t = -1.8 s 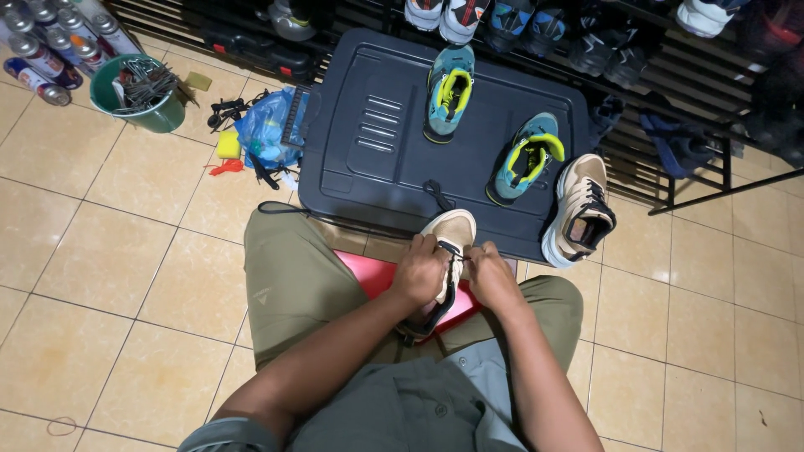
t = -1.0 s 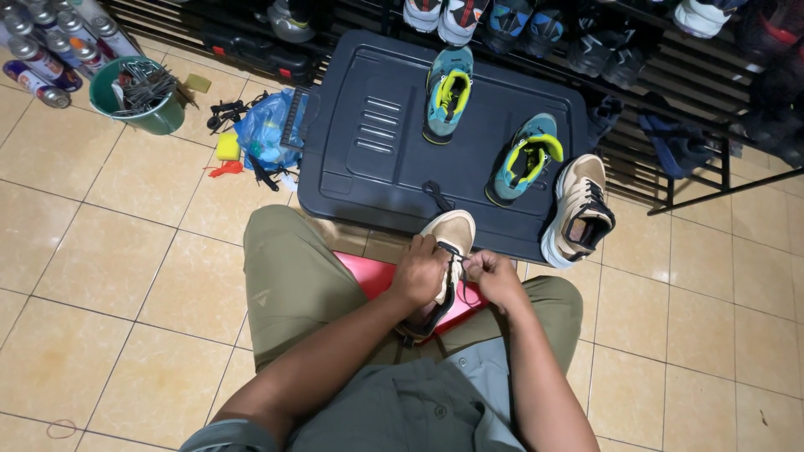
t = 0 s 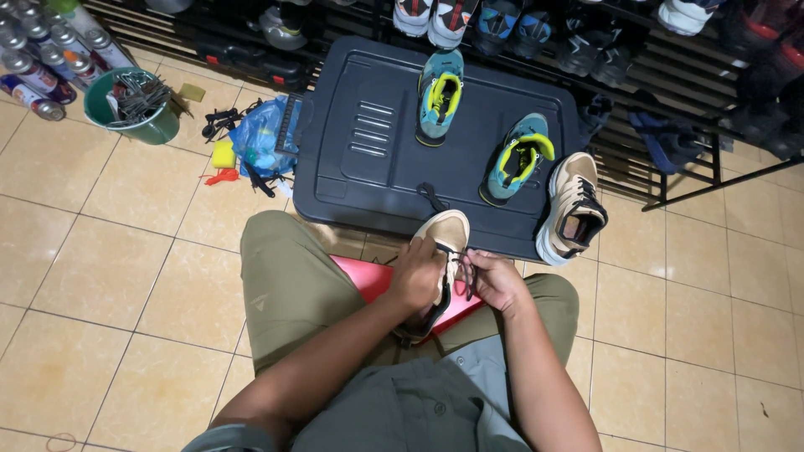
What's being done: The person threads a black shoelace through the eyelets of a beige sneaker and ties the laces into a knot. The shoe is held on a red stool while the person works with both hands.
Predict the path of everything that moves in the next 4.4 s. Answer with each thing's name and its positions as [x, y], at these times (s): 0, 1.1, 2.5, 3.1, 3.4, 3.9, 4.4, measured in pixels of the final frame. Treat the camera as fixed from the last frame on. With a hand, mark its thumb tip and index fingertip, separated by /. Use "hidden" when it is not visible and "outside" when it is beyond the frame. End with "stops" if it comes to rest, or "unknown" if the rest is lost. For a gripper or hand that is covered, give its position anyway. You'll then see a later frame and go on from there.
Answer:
beige sneaker: [441, 271] [435, 275] [435, 274] [426, 277] stops
black shoelace: [460, 261] [449, 253] [447, 253] [428, 268] [435, 264] [438, 254] [432, 239]
left hand: [440, 274]/[438, 270] [440, 264]/[438, 263] [433, 250]/[429, 243] [447, 241]/[443, 211] [426, 222]/[415, 203] [453, 224]/[469, 201] [399, 194]/[393, 199]
right hand: [467, 250]/[467, 254] [466, 255]/[467, 257] [461, 258]/[462, 263] [430, 253]/[431, 249] [487, 257]/[483, 260] [489, 240]/[482, 245] [461, 284]/[459, 284]

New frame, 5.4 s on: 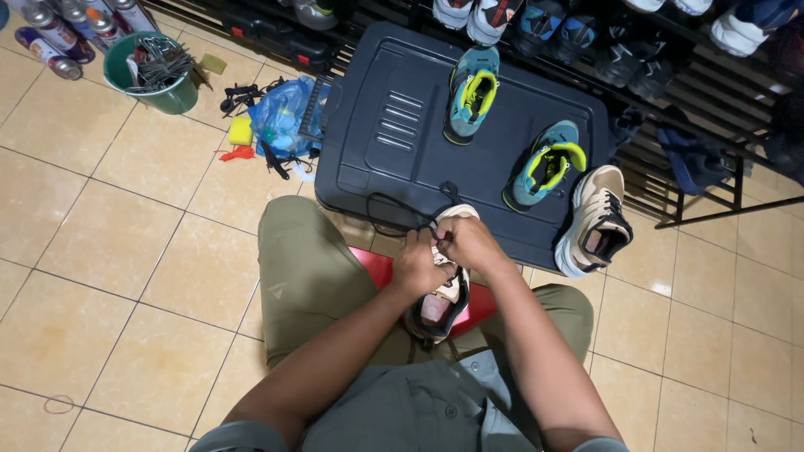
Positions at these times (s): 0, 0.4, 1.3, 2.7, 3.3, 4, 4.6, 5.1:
black shoelace: [417, 222] [419, 221] [443, 236] [467, 260] [474, 262] stops
left hand: [447, 267]/[431, 244] [442, 259]/[433, 243] [441, 256]/[436, 237] [444, 240]/[447, 244] [450, 247]/[455, 247] [463, 252]/[464, 250] [451, 250]/[452, 252] [459, 249]/[455, 247]
right hand: [438, 245]/[437, 239] [442, 245]/[436, 248] [469, 266]/[470, 269] [473, 270]/[475, 272] [495, 282]/[502, 284] [497, 292]/[500, 294] [487, 281]/[485, 278] [482, 277]/[481, 286]

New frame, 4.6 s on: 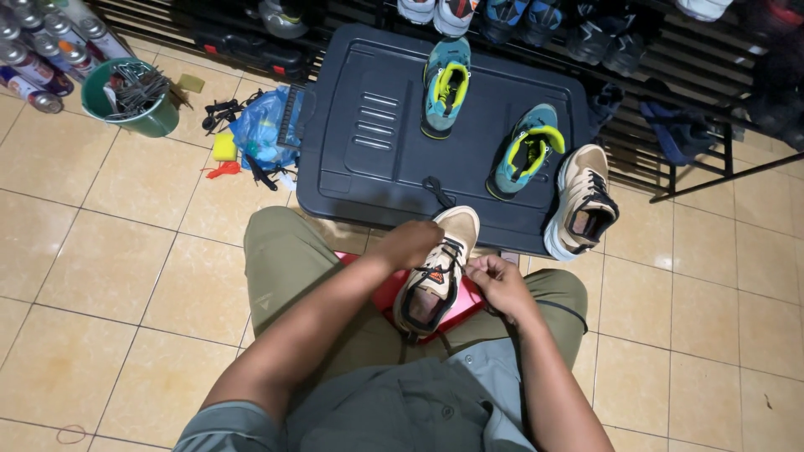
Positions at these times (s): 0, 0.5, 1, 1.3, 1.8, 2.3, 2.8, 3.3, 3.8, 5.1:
black shoelace: [455, 257] [454, 256] [455, 258] [455, 257] [451, 256] [485, 267] [491, 264] [443, 245] stops
left hand: [432, 243]/[435, 246] [440, 242]/[436, 241] [442, 260]/[435, 244] [437, 256]/[430, 248] [395, 228]/[407, 229] [474, 259]/[475, 259] [512, 265]/[512, 256] [395, 196]/[391, 204] [449, 273]/[450, 267] [452, 271]/[452, 267]
right hand: [471, 271]/[469, 268] [466, 267]/[466, 277] [468, 270]/[476, 277] [470, 268]/[474, 277] [492, 284]/[491, 291] [516, 284]/[516, 292] [500, 263]/[498, 270] [490, 287]/[492, 288] [463, 263]/[466, 255] [464, 264]/[464, 261]

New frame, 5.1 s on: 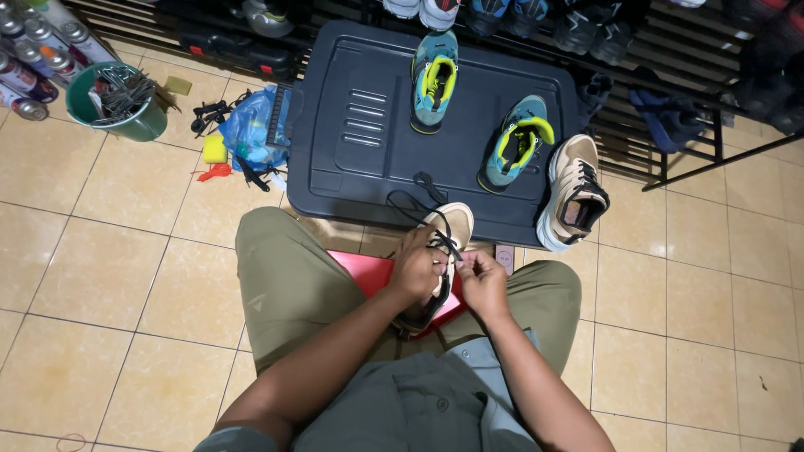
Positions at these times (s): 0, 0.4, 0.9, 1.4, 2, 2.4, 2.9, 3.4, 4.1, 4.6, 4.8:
black shoelace: [440, 237] [439, 237] [434, 243] [401, 250] [442, 251] stops
left hand: [447, 268]/[447, 265] [447, 267]/[445, 268] [380, 219]/[382, 203] [153, 237]/[158, 227] [433, 266]/[436, 255] [442, 267]/[434, 268] [442, 263]/[433, 269] [443, 268]/[432, 270] [427, 305]/[426, 302] [427, 242]/[432, 235] [422, 248]/[427, 247]
right hand: [459, 261]/[458, 258] [450, 261]/[452, 256] [441, 268]/[456, 270] [440, 269]/[468, 271] [457, 258]/[459, 263] [448, 260]/[459, 268] [463, 260]/[464, 255] [450, 264]/[460, 265] [454, 270]/[456, 251] [455, 263]/[461, 248] [457, 262]/[464, 249]

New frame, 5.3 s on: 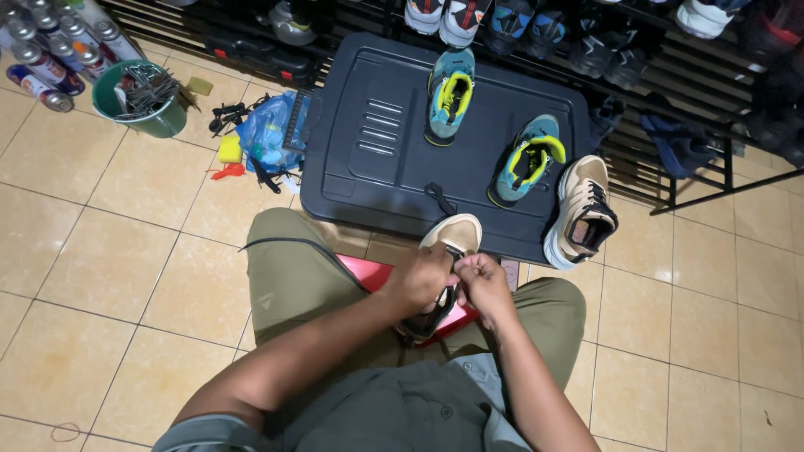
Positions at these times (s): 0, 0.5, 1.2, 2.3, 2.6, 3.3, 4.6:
black shoelace: [452, 255] [447, 257] [446, 258] [442, 261] [473, 252] [435, 247] [419, 234]
left hand: [457, 275]/[441, 268] [419, 281]/[431, 269] [432, 266]/[429, 276] [432, 247]/[431, 246] [488, 265]/[505, 234] [430, 246]/[414, 238] [425, 267]/[424, 251]
right hand: [457, 267]/[456, 264] [467, 258]/[477, 255] [453, 252]/[454, 254] [579, 289]/[586, 262] [501, 260]/[508, 241] [474, 254]/[473, 250] [431, 251]/[431, 249]

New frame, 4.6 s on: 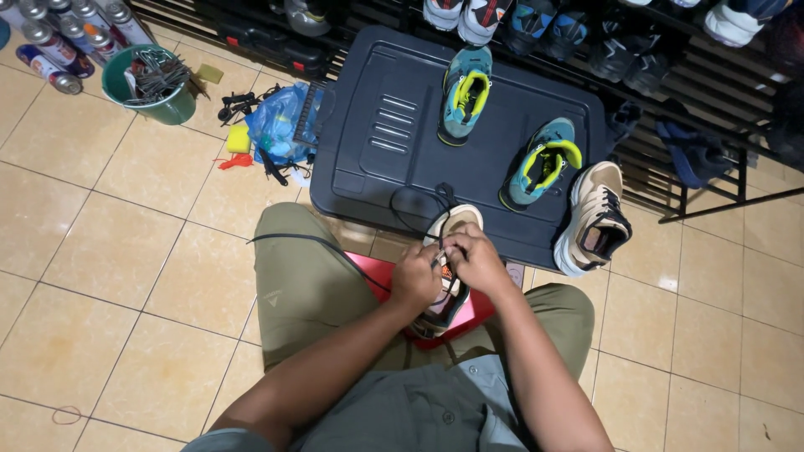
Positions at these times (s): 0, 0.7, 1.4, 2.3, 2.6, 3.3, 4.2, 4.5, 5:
black shoelace: [433, 232] [458, 258] [469, 268] [468, 265] [467, 267] [493, 273] [466, 255] [467, 252] [464, 246]
left hand: [438, 266]/[437, 250] [437, 271]/[446, 246] [445, 279]/[457, 252] [443, 280]/[449, 261] [458, 315]/[435, 272] [503, 270]/[506, 263] [448, 221]/[444, 223] [447, 252]/[450, 235] [468, 293]/[466, 284]
right hand: [445, 251]/[445, 248] [520, 283]/[518, 272] [629, 333]/[651, 335] [477, 287]/[479, 294] [494, 287]/[494, 300] [500, 283]/[500, 289] [519, 294]/[518, 299] [491, 280]/[492, 278] [480, 282]/[479, 273]

